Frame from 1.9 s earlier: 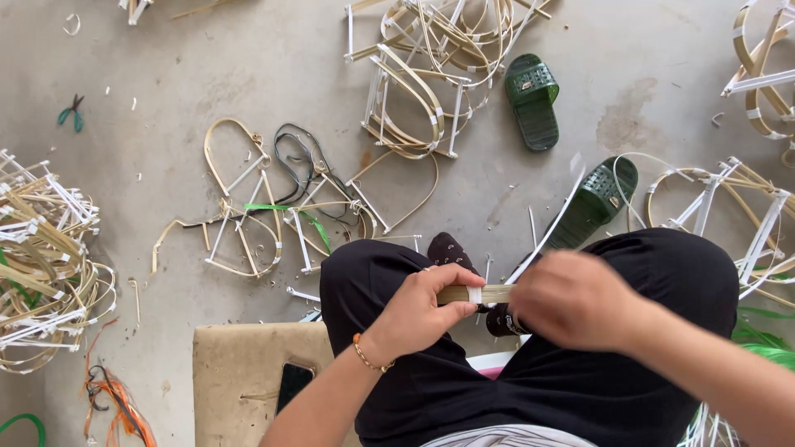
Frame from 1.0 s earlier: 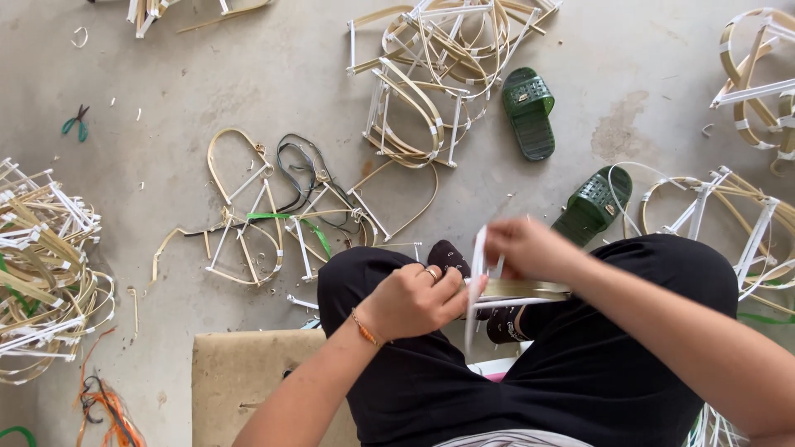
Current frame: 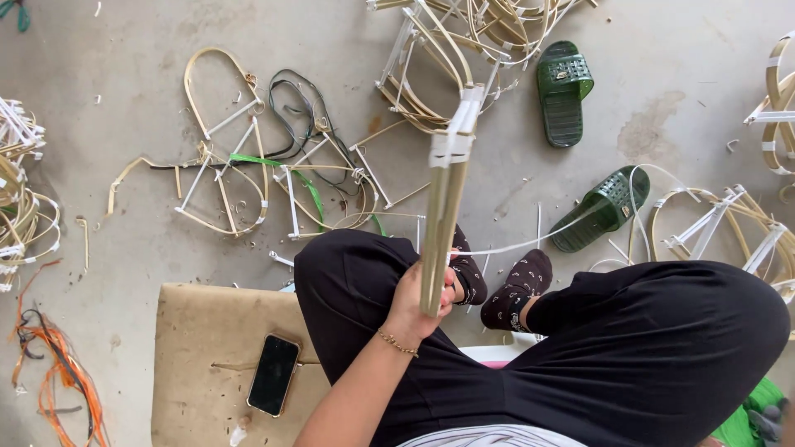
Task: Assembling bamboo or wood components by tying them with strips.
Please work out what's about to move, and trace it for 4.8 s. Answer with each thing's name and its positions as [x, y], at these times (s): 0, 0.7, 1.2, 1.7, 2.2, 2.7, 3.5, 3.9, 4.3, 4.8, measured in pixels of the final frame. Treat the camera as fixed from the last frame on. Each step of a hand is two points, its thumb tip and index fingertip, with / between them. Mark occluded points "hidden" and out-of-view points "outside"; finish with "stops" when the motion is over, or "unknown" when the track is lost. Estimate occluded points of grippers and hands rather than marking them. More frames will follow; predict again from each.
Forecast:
double U-shaped bamboo frame with white crossbars: [447, 192] [484, 223] [482, 227] [480, 232] [481, 231] [530, 238] [539, 223] [394, 171] [434, 198] [426, 218]
white binding strip: [528, 242] [566, 188] [575, 191] [576, 219] [576, 233] [498, 233] [525, 214] [478, 337] [493, 286] [557, 341]
left hand: [426, 252]/[452, 255] [443, 257]/[469, 281] [445, 261]/[464, 280] [446, 261]/[466, 275] [442, 262]/[464, 270] [434, 255]/[456, 260] [453, 245]/[474, 256] [435, 222]/[453, 225] [475, 245]/[492, 251] [511, 261]/[526, 269]

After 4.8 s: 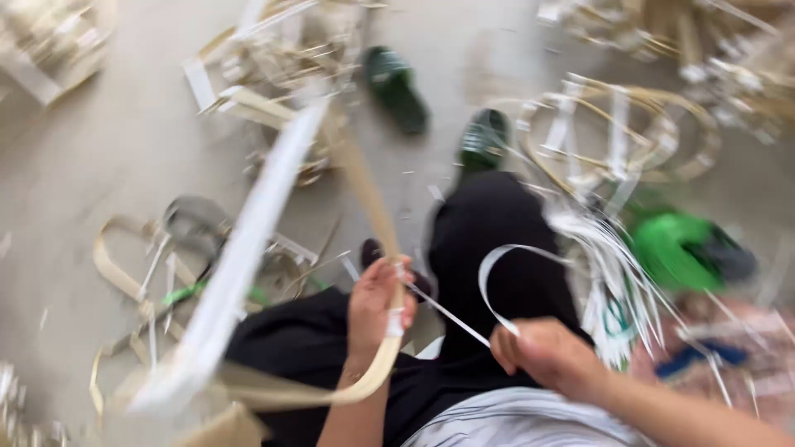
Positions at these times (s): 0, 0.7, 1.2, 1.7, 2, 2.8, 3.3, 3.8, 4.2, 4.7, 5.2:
double U-shaped bamboo frame with white crossbars: [286, 273] [391, 153] [393, 246] [380, 201] [326, 122] [354, 248] [365, 272] [335, 262] [394, 296] [387, 322] [394, 294]
white binding strip: [487, 298] [449, 269] [498, 246] [497, 256] [520, 171] hidden hidden hidden hidden hidden hidden
white binding strip: hidden hidden hidden hidden hidden [523, 158] [376, 284] [402, 238] [428, 174] [389, 249] [431, 198]
teal-handled scissors: hidden [602, 310] [649, 295] [560, 287] [558, 255] [589, 303] hidden hidden hidden hidden hidden
left hand: [382, 265]/[401, 263] [424, 210]/[438, 216] [470, 214]/[480, 214] [478, 218]/[488, 225] [402, 219]/[385, 188] [357, 256]/[358, 252] [343, 266]/[364, 248] [323, 275]/[339, 286] [355, 328]/[358, 314] [365, 334]/[367, 341] [363, 300]/[371, 317]
right hand: [535, 330]/[546, 359] [608, 324]/[614, 312] [642, 307]/[656, 292] [532, 302]/[524, 257] [542, 275]/[547, 250] [555, 182]/[551, 180] [392, 283]/[376, 268] [466, 198]/[463, 217] [415, 214]/[405, 209] [396, 278]/[390, 281] [418, 263]/[413, 260]

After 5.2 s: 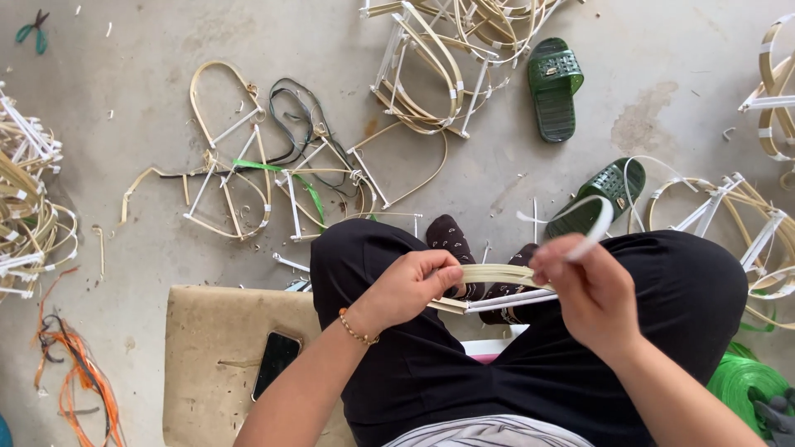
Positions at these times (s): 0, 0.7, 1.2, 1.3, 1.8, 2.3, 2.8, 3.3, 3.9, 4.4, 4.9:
double U-shaped bamboo frame with white crossbars: [491, 283] [476, 291] [518, 300] [518, 305] [478, 293] [495, 298] [501, 303] [492, 299] [508, 303] [495, 298] [501, 301]
white binding strip: [596, 217] [587, 311] [486, 208] [469, 226] [464, 307] [488, 370] [402, 257] [468, 308] [421, 261] [474, 312] [481, 206]
left hand: [459, 273]/[455, 291] [468, 304]/[472, 282] [467, 315]/[478, 293] [470, 319]/[475, 293] [460, 304]/[465, 287] [459, 309]/[468, 288] [466, 325]/[473, 299] [464, 310]/[465, 293] [471, 324]/[477, 294] [469, 311]/[470, 293] [464, 314]/[478, 287]
right hand: [541, 270]/[536, 265] [484, 313]/[485, 308] [473, 250]/[487, 256] [465, 263]/[478, 269] [481, 326]/[473, 322] [473, 352]/[481, 339] [460, 267]/[475, 283] [479, 345]/[462, 338] [467, 258]/[478, 274] [488, 341]/[475, 333] [463, 265]/[468, 286]

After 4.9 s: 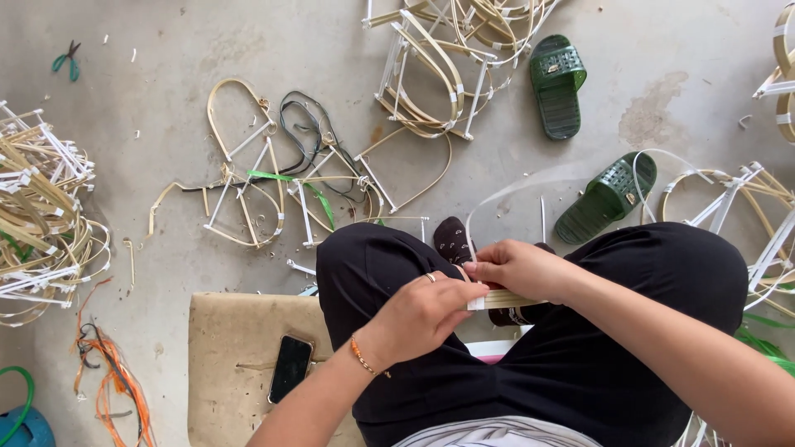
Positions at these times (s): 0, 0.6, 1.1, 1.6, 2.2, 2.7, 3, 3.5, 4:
double U-shaped bamboo frame with white crossbars: [503, 299] [539, 246] [477, 209] [489, 216] [483, 219] [468, 216] [487, 225] [541, 222] [534, 223]
white binding strip: [484, 205] [466, 248] [538, 163] [533, 227] [518, 254] [503, 260] [515, 253] [501, 251] [497, 209]
left hand: [467, 313]/[479, 286] [445, 252]/[459, 247] [442, 250]/[466, 259] [450, 257]/[474, 262] [451, 257]/[473, 266] [451, 258]/[469, 266] [450, 257]/[470, 267] [445, 253]/[463, 259] [445, 252]/[467, 259]
right hand: [468, 265]/[474, 285] [520, 240]/[509, 222] [574, 213]/[570, 203] [480, 259]/[480, 247] [468, 262]/[467, 248] [469, 265]/[468, 249] [468, 263]/[470, 246] [452, 277]/[459, 267] [465, 274]/[470, 270]

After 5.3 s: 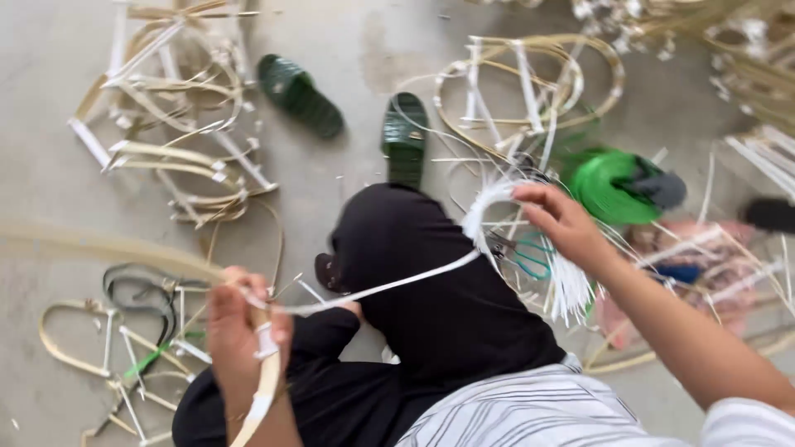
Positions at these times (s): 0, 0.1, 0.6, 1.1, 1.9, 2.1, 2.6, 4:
double U-shaped bamboo frame with white crossbars: [161, 292] [162, 290] [194, 282] [239, 280] [257, 256] [266, 224] [351, 148] [389, 241]
white binding strip: [379, 289] [378, 297] [485, 234] [510, 265] [553, 222] hidden hidden hidden
teal-handled scissors: [527, 255] [527, 255] [516, 242] [494, 238] [477, 227] [477, 185] hidden hidden
left hand: [226, 287]/[248, 287] [233, 275]/[252, 272] [334, 203]/[339, 190] [388, 199]/[404, 194] [395, 208]/[412, 207] [357, 205]/[360, 188] [307, 272]/[288, 242] [222, 300]/[220, 277]
right hand: [522, 221]/[512, 214] [528, 224]/[529, 210] [533, 246]/[524, 236] [478, 272]/[464, 218] [461, 253]/[450, 211] [470, 203]/[467, 171] [413, 138]/[388, 108] [408, 255]/[395, 235]

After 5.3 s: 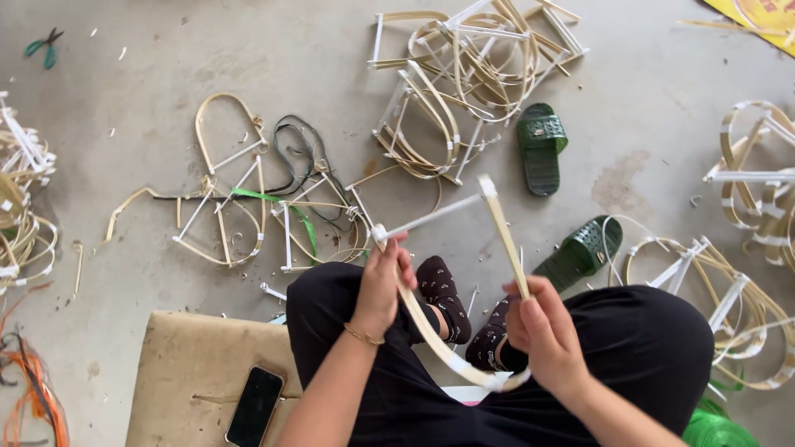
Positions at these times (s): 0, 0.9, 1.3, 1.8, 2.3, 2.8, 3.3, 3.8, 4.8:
double U-shaped bamboo frame with white crossbars: [457, 292] [462, 70] stops
single U-shaped bamboo frame with white crossbar: [395, 205] [386, 207] [397, 231] [367, 200] [249, 192] [481, 205] [542, 305] [446, 234] [514, 272]
dark gray cloth: outside outside outside outside outside outside outside outside [541, 295]
left hand: [390, 237]/[408, 237] [394, 252]/[386, 243] [393, 270]/[395, 269] [339, 249]/[338, 244] [265, 246]/[266, 241] [431, 347]/[439, 334] [486, 294]/[505, 290] [481, 315]/[497, 299] [507, 329]/[520, 303]
right hand: [536, 294]/[514, 283] [477, 268]/[474, 251] [476, 263]/[473, 248] [491, 214]/[496, 207] [503, 231]/[499, 222] [554, 238]/[546, 217] [561, 250]/[557, 237] outside [553, 306]/[552, 313]

